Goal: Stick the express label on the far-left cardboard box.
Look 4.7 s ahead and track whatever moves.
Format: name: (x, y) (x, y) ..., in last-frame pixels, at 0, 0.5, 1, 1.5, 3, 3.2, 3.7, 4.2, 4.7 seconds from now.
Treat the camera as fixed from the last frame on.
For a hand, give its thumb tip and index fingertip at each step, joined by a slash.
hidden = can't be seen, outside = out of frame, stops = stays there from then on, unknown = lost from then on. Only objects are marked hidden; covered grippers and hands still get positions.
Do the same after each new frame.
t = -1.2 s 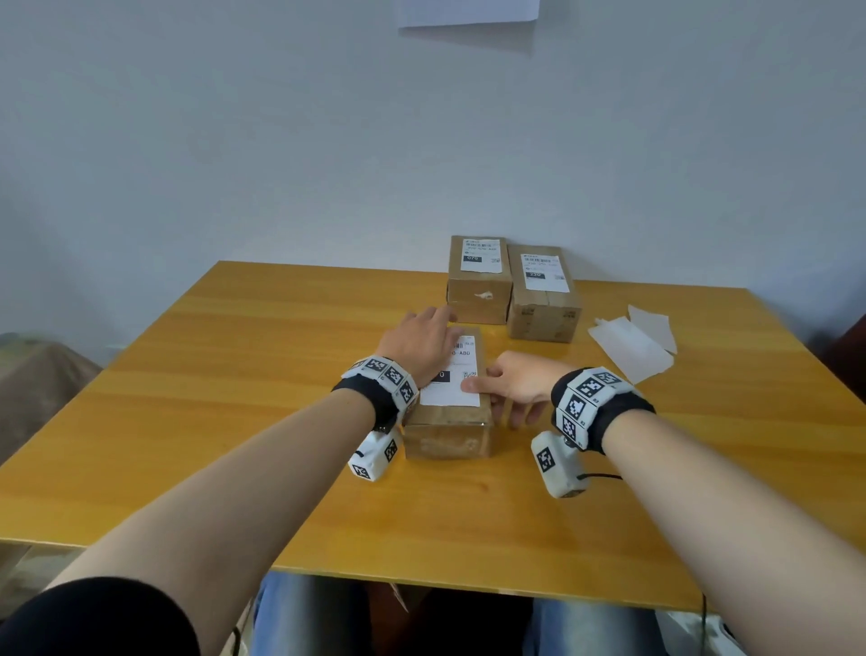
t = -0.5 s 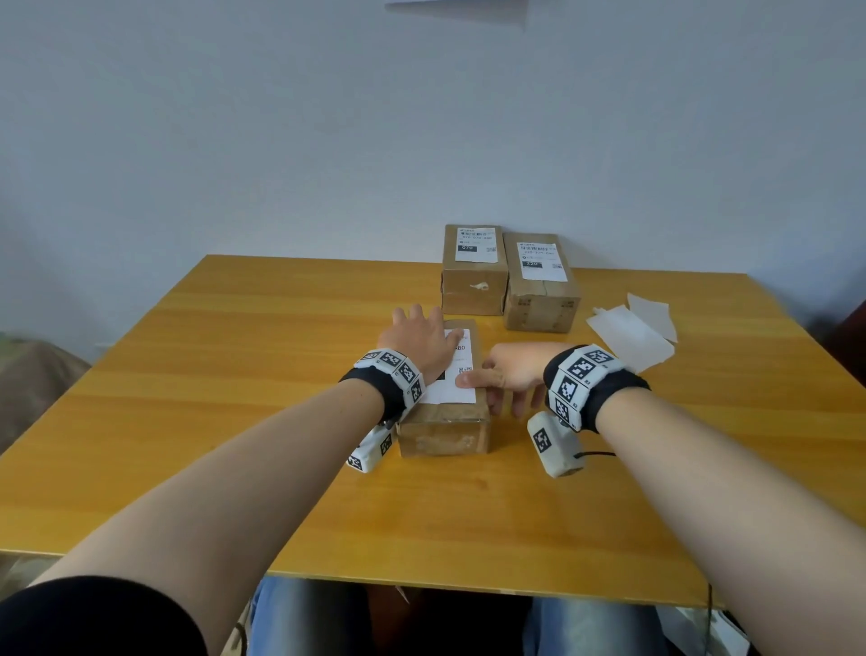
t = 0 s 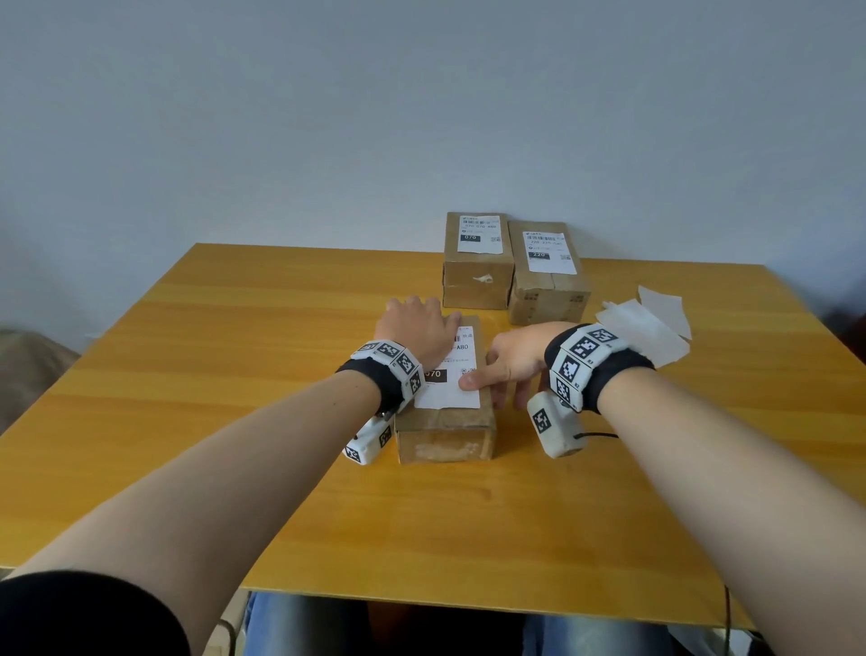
cardboard box with white express label: (445, 395) (446, 393) (447, 393) (447, 393) (449, 400) (445, 408) (441, 416) stops
left hand: (453, 315)/(434, 323) (433, 307)/(424, 327) (454, 283)/(429, 312) (450, 279)/(425, 317) (376, 327)/(401, 325) (389, 334)/(406, 315) (460, 351)/(430, 326) (453, 345)/(430, 327) (456, 334)/(417, 338)
right hand: (455, 380)/(480, 390) (458, 384)/(473, 385) (459, 385)/(470, 387) (455, 387)/(475, 397) (466, 387)/(481, 342) (458, 404)/(477, 361) (450, 408)/(479, 402) (448, 412)/(473, 400) (452, 412)/(469, 407)

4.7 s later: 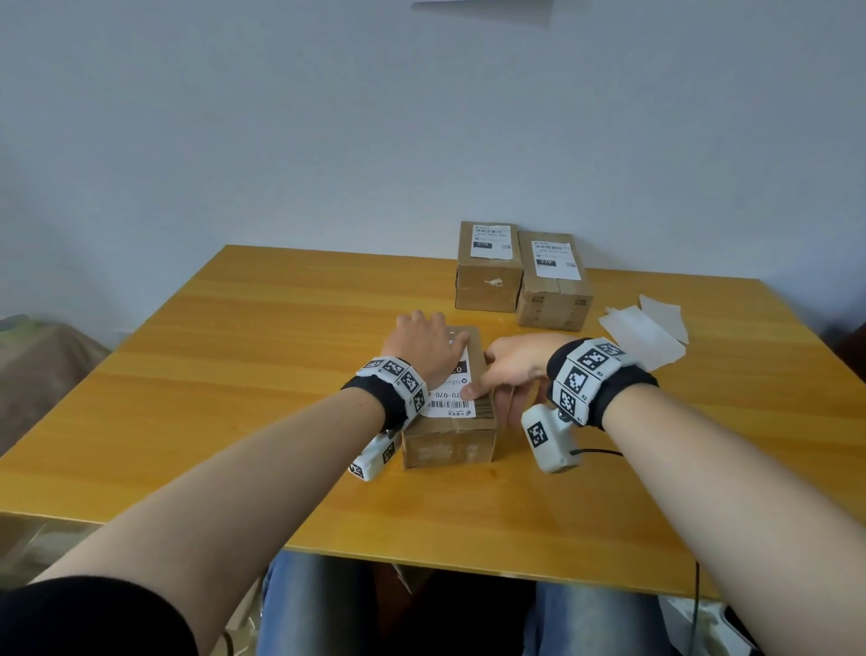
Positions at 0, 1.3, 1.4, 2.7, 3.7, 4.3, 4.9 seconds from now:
cardboard box with white express label: (449, 403) (449, 400) (449, 399) (473, 407) (481, 409) (478, 394) (422, 353)
left hand: (468, 328)/(432, 333) (450, 302)/(431, 323) (460, 303)/(422, 334) (459, 382)/(444, 419) (466, 393)/(453, 406) (451, 364)/(441, 393) (421, 389)/(426, 335)
right hand: (464, 394)/(479, 392) (459, 395)/(467, 385) (458, 395)/(465, 373) (480, 326)/(506, 355) (500, 296)/(510, 334) (515, 309)/(511, 311) (460, 310)/(452, 310)

